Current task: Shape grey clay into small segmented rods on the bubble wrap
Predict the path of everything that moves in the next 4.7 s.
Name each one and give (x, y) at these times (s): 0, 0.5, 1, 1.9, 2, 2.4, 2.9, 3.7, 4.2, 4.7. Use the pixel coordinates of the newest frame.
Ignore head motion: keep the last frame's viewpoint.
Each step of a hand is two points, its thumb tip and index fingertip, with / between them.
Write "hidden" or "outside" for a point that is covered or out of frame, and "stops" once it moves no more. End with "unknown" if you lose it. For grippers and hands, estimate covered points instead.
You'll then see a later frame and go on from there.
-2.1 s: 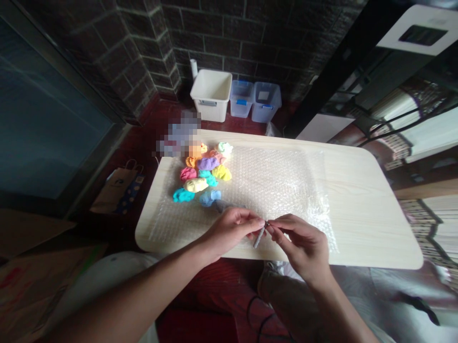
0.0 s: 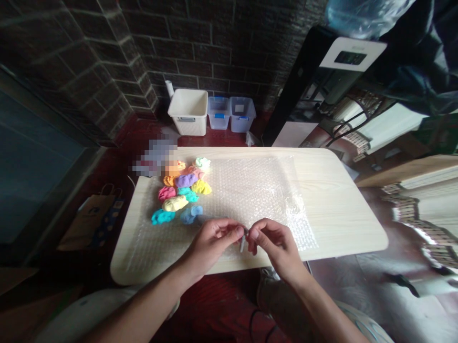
small grey clay rod: (243, 241) (234, 247) (241, 274) outside outside (259, 312) (257, 237) (252, 223) stops
grey clay lump: (208, 220) (208, 220) (208, 220) (208, 220) (208, 220) (208, 220) (220, 222) (236, 226) (246, 230) (244, 234)
left hand: (246, 229)/(247, 236) (242, 237)/(242, 242) (247, 275)/(239, 262) outside/(217, 334) outside/(223, 328) (214, 284)/(222, 280) (222, 236)/(226, 227) (237, 229)/(242, 226) (247, 234)/(253, 236) (243, 232)/(250, 240)
right hand: (250, 231)/(250, 239) (251, 239)/(247, 242) (260, 248)/(250, 240) outside outside outside/(270, 307) (257, 234)/(256, 226) (262, 219)/(260, 216) (254, 237)/(248, 231) (250, 238)/(244, 235)

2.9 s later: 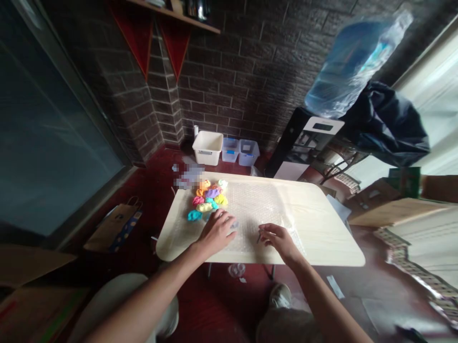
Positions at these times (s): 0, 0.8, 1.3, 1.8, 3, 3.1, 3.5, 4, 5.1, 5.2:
grey clay lump: (233, 225) (247, 221) (254, 221) (252, 221) (244, 220) (243, 221) (243, 224) (247, 218) (242, 223) (242, 223)
left hand: (235, 231)/(238, 225) (246, 226)/(249, 225) (253, 229)/(256, 233) (251, 226)/(255, 234) (247, 223)/(245, 241) (246, 225)/(243, 242) (246, 227)/(243, 241) (251, 228)/(254, 228) (248, 237)/(249, 236) (247, 236)/(249, 235)
right hand: (259, 230)/(259, 229) (263, 223)/(261, 223) (257, 230)/(254, 227) (255, 230)/(251, 230) (253, 234)/(245, 228) (252, 235)/(245, 230) (250, 237)/(249, 235) (252, 228)/(251, 229) (248, 234)/(250, 236) (249, 232)/(252, 237)

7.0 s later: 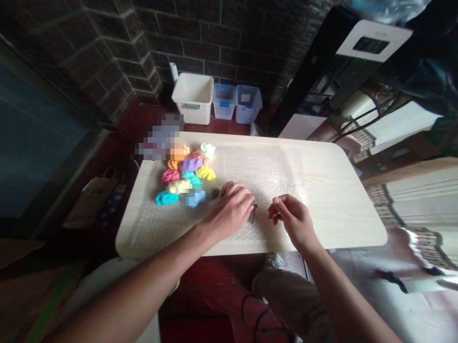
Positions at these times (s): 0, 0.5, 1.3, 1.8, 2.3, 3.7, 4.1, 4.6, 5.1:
small grey clay rod: (254, 213) (248, 214) (236, 216) (222, 203) (229, 205) (232, 206) (231, 207) (221, 202) (215, 201)
left hand: (253, 206)/(254, 202) (258, 206)/(256, 209) (241, 200)/(239, 199) (229, 189)/(232, 190) (235, 192)/(236, 189) (233, 194)/(236, 190) (234, 196)/(236, 191) (222, 187)/(229, 184) (214, 186)/(226, 182)
right hand: (274, 198)/(273, 208) (278, 197)/(272, 206) (258, 202)/(259, 208) (259, 184)/(258, 183) (262, 205)/(262, 203) (249, 202)/(249, 197) (250, 200)/(251, 203) (251, 196)/(254, 202) (249, 196)/(253, 193)

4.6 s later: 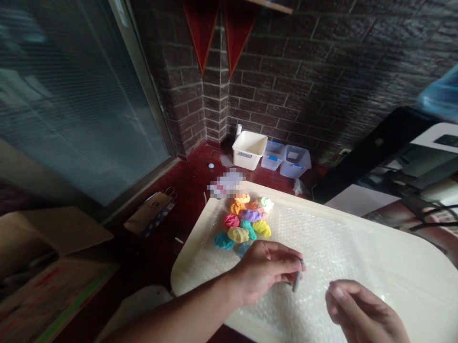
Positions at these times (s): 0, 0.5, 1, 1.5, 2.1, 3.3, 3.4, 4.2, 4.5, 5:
right hand: (332, 285)/(329, 292) (321, 281)/(322, 275) (335, 274)/(327, 281) (343, 288)/(336, 275) (349, 293)/(339, 285) (341, 293)/(335, 283) (342, 288)/(332, 277) (341, 286)/(333, 278) (339, 291)/(336, 295) (329, 282)/(322, 278)

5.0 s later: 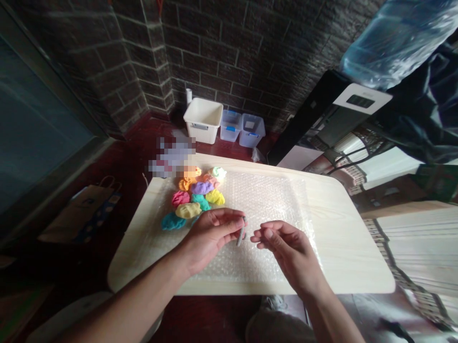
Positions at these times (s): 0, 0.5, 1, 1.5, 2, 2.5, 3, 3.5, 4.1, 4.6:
small grey clay rod: (242, 233) (239, 233) (240, 235) (246, 240) (246, 240) (247, 241) (251, 241) (250, 244) (249, 246) (248, 247)
left hand: (246, 223)/(245, 217) (244, 222)/(243, 217) (246, 223)/(245, 218) (250, 226)/(249, 222) (250, 228)/(249, 223) (252, 230)/(250, 224) (254, 235)/(249, 226) (253, 233)/(251, 227) (253, 236)/(252, 228) (252, 237)/(251, 229)
right hand: (266, 231)/(262, 229) (268, 228)/(261, 224) (265, 229)/(263, 232) (258, 232)/(258, 232) (255, 236)/(256, 233) (252, 238)/(253, 238) (255, 236)/(255, 236) (256, 235)/(254, 237) (255, 241)/(253, 231) (257, 242)/(255, 235)

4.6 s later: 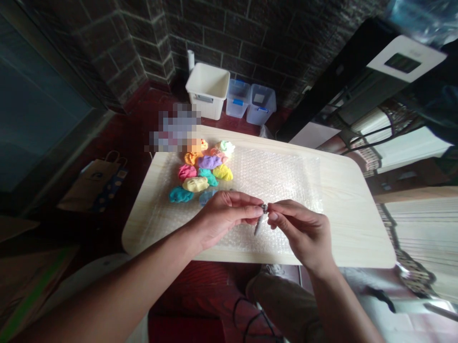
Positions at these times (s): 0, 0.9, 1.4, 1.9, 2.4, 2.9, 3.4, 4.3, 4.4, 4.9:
small grey clay rod: (260, 221) (260, 216) (261, 216) (259, 221) (257, 234) (257, 231) (258, 223) (276, 220) (274, 223) (271, 222)
grey clay lump: hidden hidden hidden hidden (243, 203) (243, 203) (243, 203) (248, 207) (251, 209) (256, 213)
left hand: (265, 211)/(263, 204) (265, 207)/(261, 199) (264, 208)/(262, 200) (265, 212)/(265, 204) (267, 224)/(266, 207) (266, 220)/(263, 206) (266, 214)/(260, 202) (246, 209)/(253, 206) (247, 213)/(256, 205) (257, 218)/(258, 215)
right hand: (269, 216)/(268, 209) (272, 214)/(269, 205) (271, 216)/(267, 202) (270, 218)/(265, 200) (268, 228)/(260, 219) (267, 226)/(262, 217) (269, 222)/(268, 207) (275, 211)/(270, 210) (272, 212)/(267, 210) (275, 207)/(271, 204)

